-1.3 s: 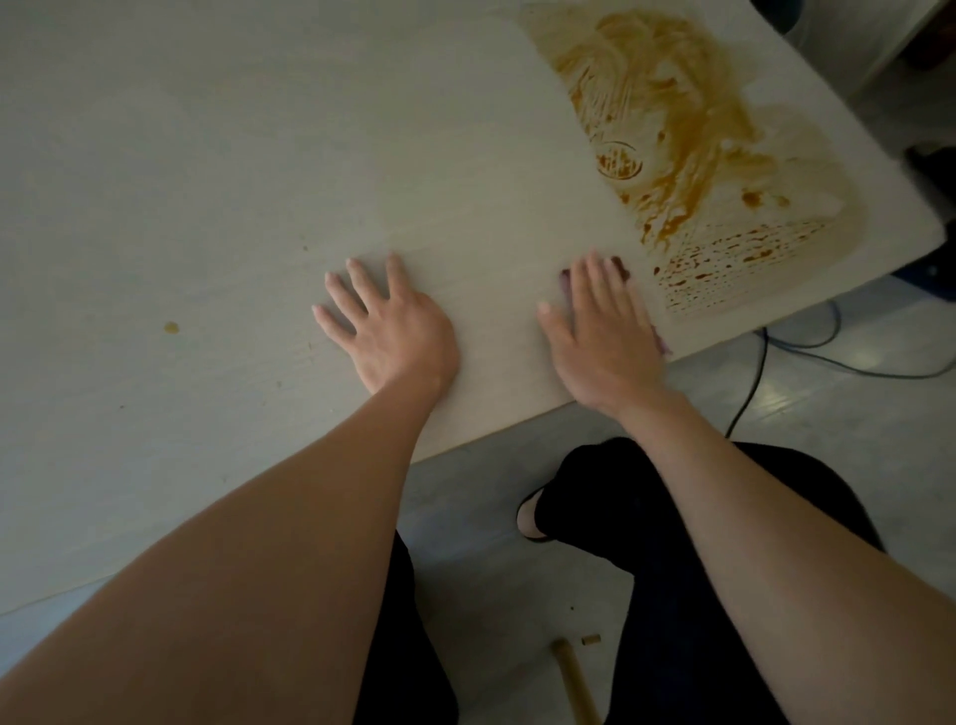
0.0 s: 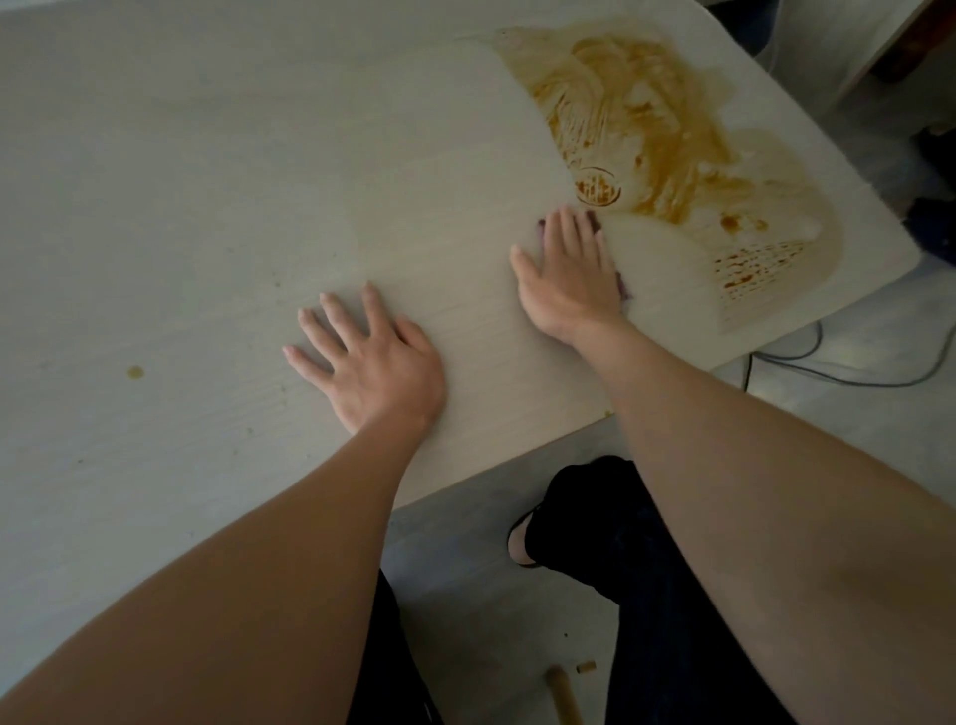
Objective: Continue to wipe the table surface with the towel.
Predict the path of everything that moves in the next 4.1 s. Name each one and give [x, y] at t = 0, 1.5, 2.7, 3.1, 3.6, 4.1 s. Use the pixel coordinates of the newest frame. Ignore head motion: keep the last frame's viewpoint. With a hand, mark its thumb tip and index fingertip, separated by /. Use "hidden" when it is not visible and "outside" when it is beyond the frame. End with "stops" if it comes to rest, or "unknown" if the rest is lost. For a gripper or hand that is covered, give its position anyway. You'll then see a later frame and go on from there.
small purple towel: [583, 262] [658, 228] [606, 170] [571, 221] [594, 150] [586, 186]
left hand: [396, 321]/[361, 291] [429, 260]/[395, 224] [466, 232]/[425, 203] stops
right hand: [521, 244]/[559, 209] [601, 203]/[642, 175] [558, 152]/[581, 125] [522, 223]/[534, 186] [548, 131]/[576, 106] [539, 178]/[550, 146]

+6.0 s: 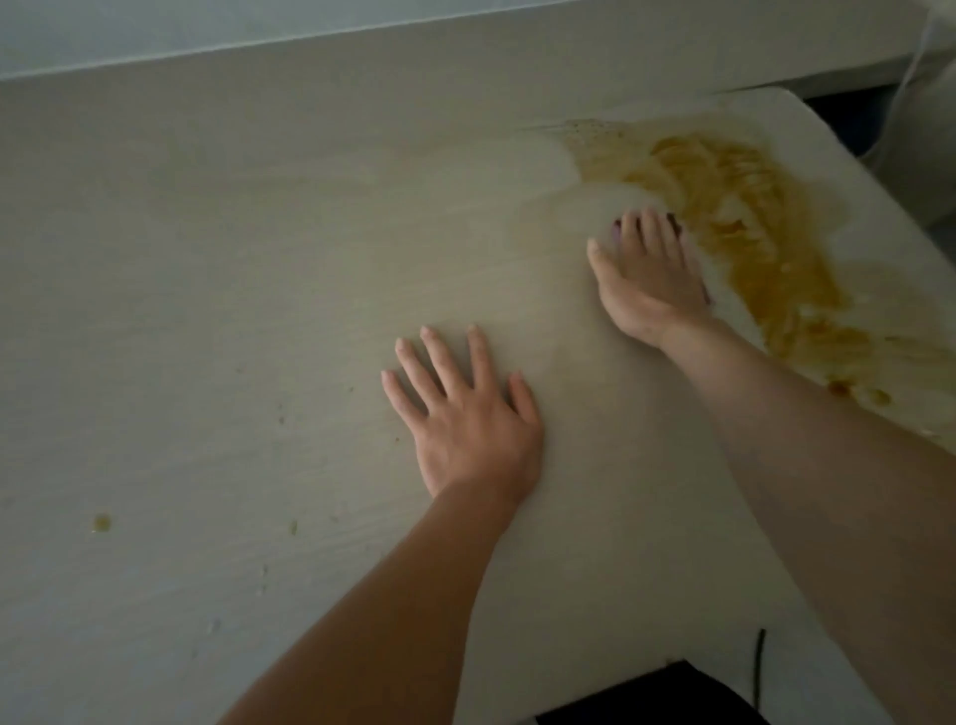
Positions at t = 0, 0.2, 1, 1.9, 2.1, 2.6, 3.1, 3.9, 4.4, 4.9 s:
small purple towel: [659, 263] [666, 221] [656, 235] [619, 216] [618, 172] [564, 162] [564, 291] [499, 538] [483, 550] [490, 565]
left hand: [511, 371]/[466, 325] [511, 375]/[466, 328] [511, 373]/[467, 325] [511, 373]/[468, 326] [513, 373]/[469, 325] [511, 376]/[468, 328] [503, 375]/[466, 330] [367, 561]/[385, 517] [452, 548]/[477, 555] [480, 490]/[474, 536]
right hand: [594, 239]/[633, 210] [610, 195]/[647, 174] [599, 207]/[634, 184] [559, 199]/[589, 168] [570, 156]/[599, 133] [516, 155]/[534, 128] [507, 301]/[519, 249] [570, 508]/[559, 457] [507, 534]/[496, 520] [480, 561]/[464, 578]

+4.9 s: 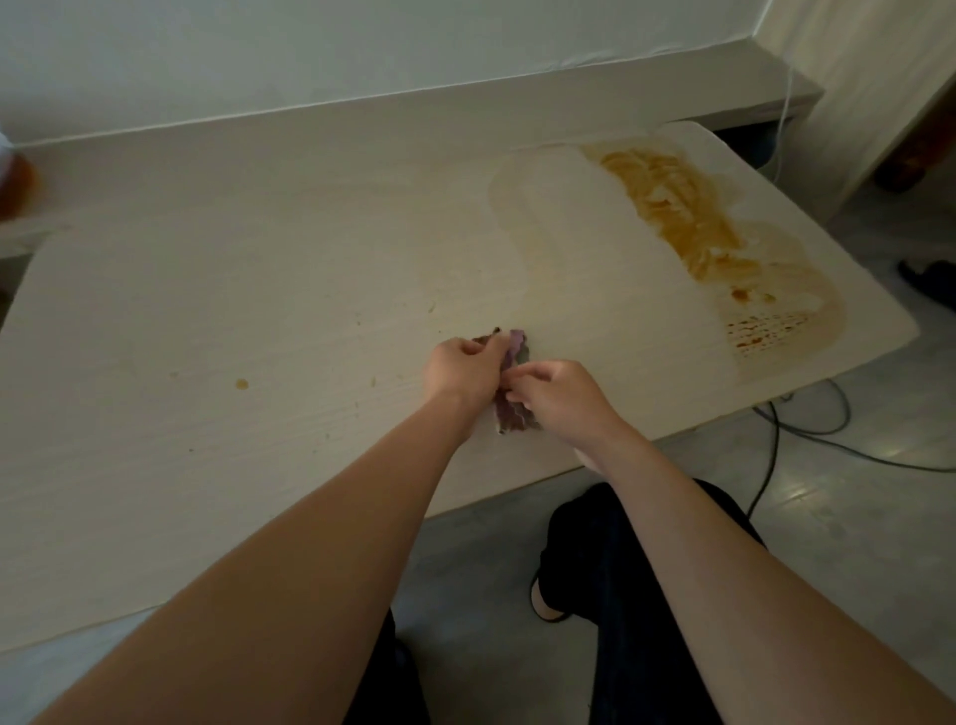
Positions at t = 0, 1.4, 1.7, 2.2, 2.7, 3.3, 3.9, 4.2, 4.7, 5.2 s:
small purple towel: [511, 381] [532, 331] [573, 346] [595, 316] [502, 240] [568, 235] [484, 217] [540, 190] [390, 185] [557, 154]
left hand: [501, 337]/[499, 365] [499, 320]/[491, 324] [548, 353]/[537, 371] [433, 303]/[419, 278] [407, 279]/[384, 253] [406, 276]/[383, 251] [405, 279]/[383, 257] [405, 284]/[382, 260] stops
right hand: [505, 376]/[495, 385] [559, 314]/[560, 323] [598, 309]/[605, 301] [547, 312]/[603, 293] [462, 246]/[496, 220] [531, 236]/[563, 219] [460, 232]/[476, 203] [509, 196]/[542, 179] [374, 204]/[381, 175] [529, 156]/[564, 143]

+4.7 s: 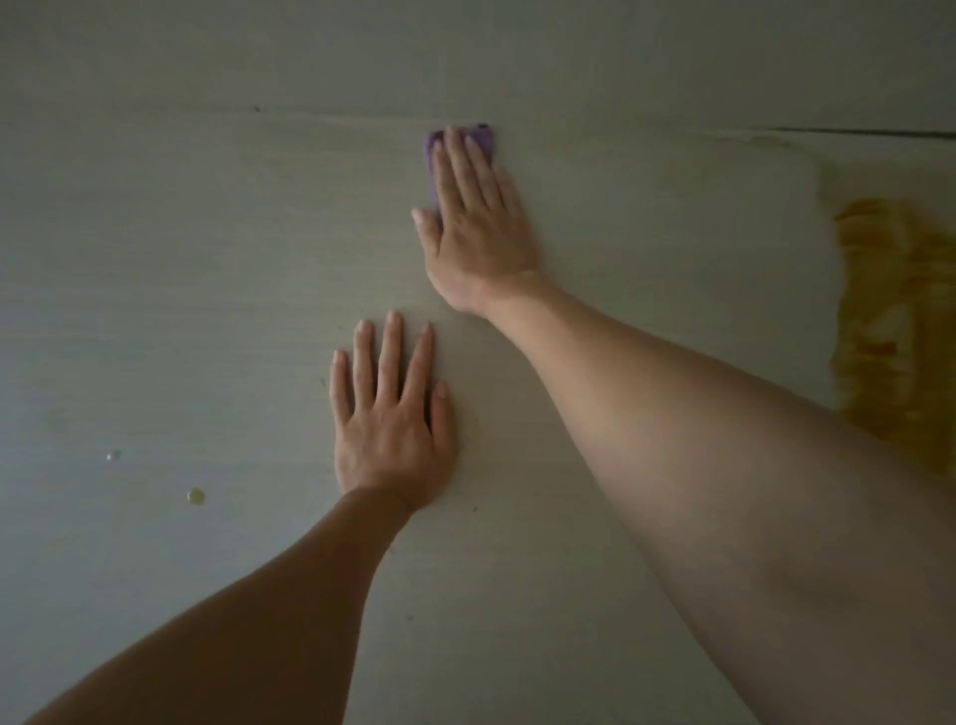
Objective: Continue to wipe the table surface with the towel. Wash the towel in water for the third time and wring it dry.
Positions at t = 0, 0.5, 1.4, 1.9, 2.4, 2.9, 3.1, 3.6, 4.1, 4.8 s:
small purple towel: [463, 172] [771, 171] [617, 382] [121, 403] outside outside outside outside outside outside
left hand: [432, 387]/[413, 327] [432, 389]/[411, 329] [357, 398]/[373, 365] [68, 405]/[96, 419] outside outside outside outside outside outside
right hand: [426, 210]/[454, 142] [720, 161]/[796, 146] [616, 410]/[611, 382] [174, 400]/[86, 390] outside outside outside outside outside outside

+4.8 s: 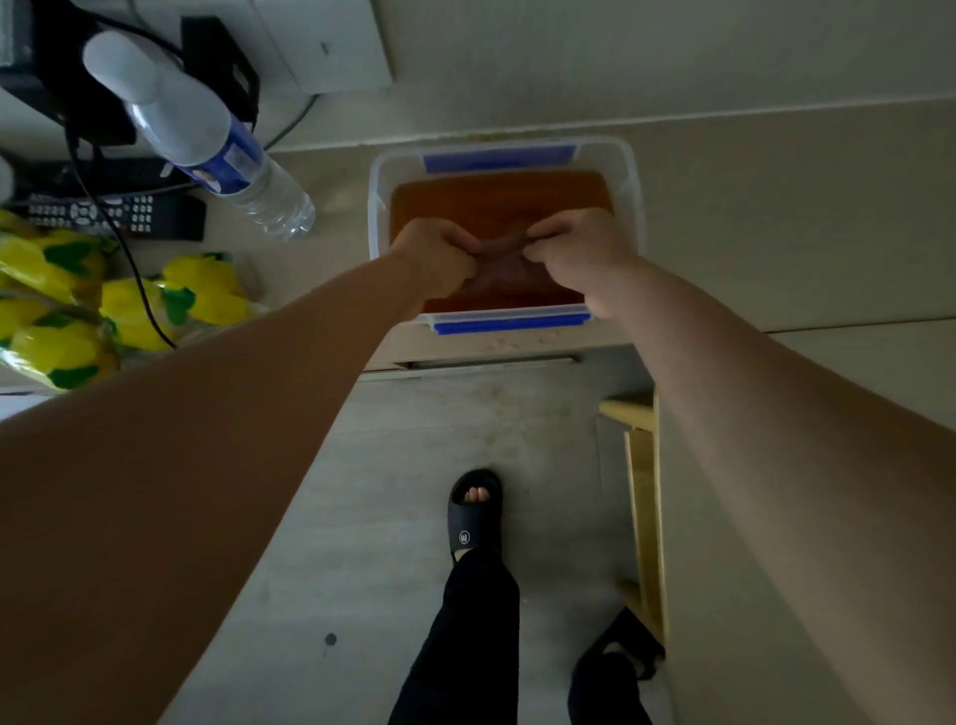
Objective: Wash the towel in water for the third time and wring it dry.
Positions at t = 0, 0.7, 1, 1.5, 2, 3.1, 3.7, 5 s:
small purple towel: [505, 266] [505, 239] [499, 202] [470, 205] [498, 238] [479, 220] [496, 237] [490, 230]
left hand: [472, 266]/[481, 247] [453, 238]/[459, 253] [473, 185]/[480, 193] [476, 210]/[497, 196] [483, 223]/[484, 217] [474, 195]/[507, 191] [479, 210]/[492, 209] [471, 208]/[495, 204]
right hand: [525, 250]/[516, 230] [535, 211]/[536, 228] [546, 146]/[527, 172] [471, 198]/[467, 237] [537, 192]/[543, 231] [496, 186]/[481, 225] [532, 179]/[533, 222] [523, 171]/[520, 213]

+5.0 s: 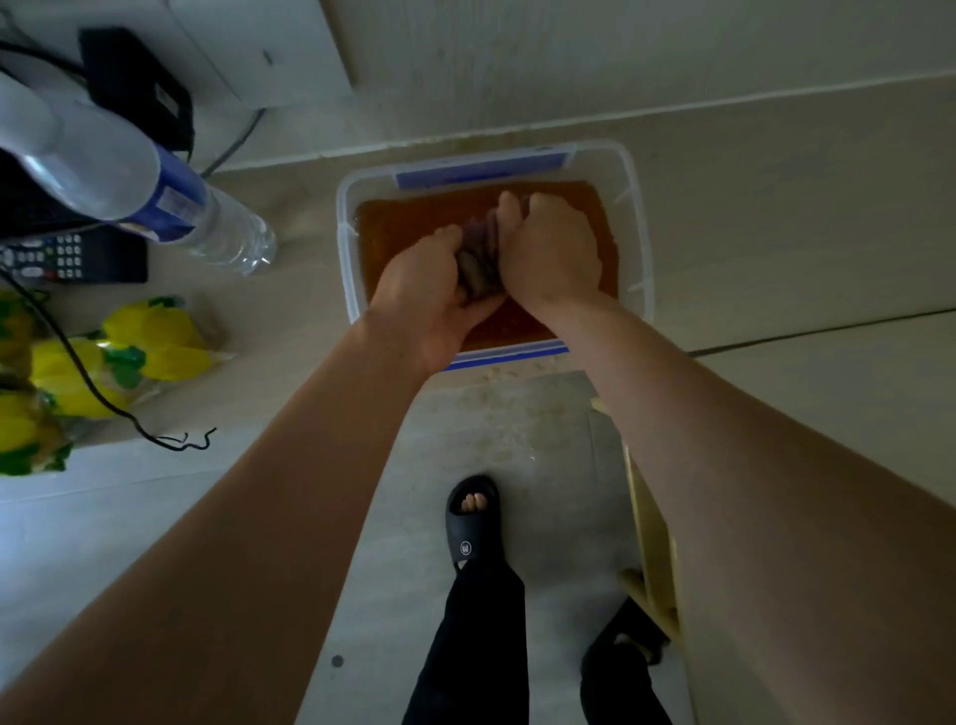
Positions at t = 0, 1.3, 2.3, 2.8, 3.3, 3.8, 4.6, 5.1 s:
small purple towel: [480, 256] [528, 262] [519, 239] [503, 253] [533, 215] [517, 219] [533, 217] [655, 245]
left hand: [457, 234]/[483, 227] [537, 281]/[537, 299] [510, 245]/[505, 248] [524, 244]/[532, 275] [513, 228]/[521, 210] [532, 215]/[535, 247] [524, 189]/[506, 231] [630, 245]/[612, 255]
right hand: [512, 187]/[512, 235] [573, 233]/[538, 211] [518, 264]/[506, 256] [518, 253]/[507, 216] [522, 251]/[523, 260] [558, 256]/[562, 166] [538, 236]/[560, 257] [662, 268]/[639, 277]

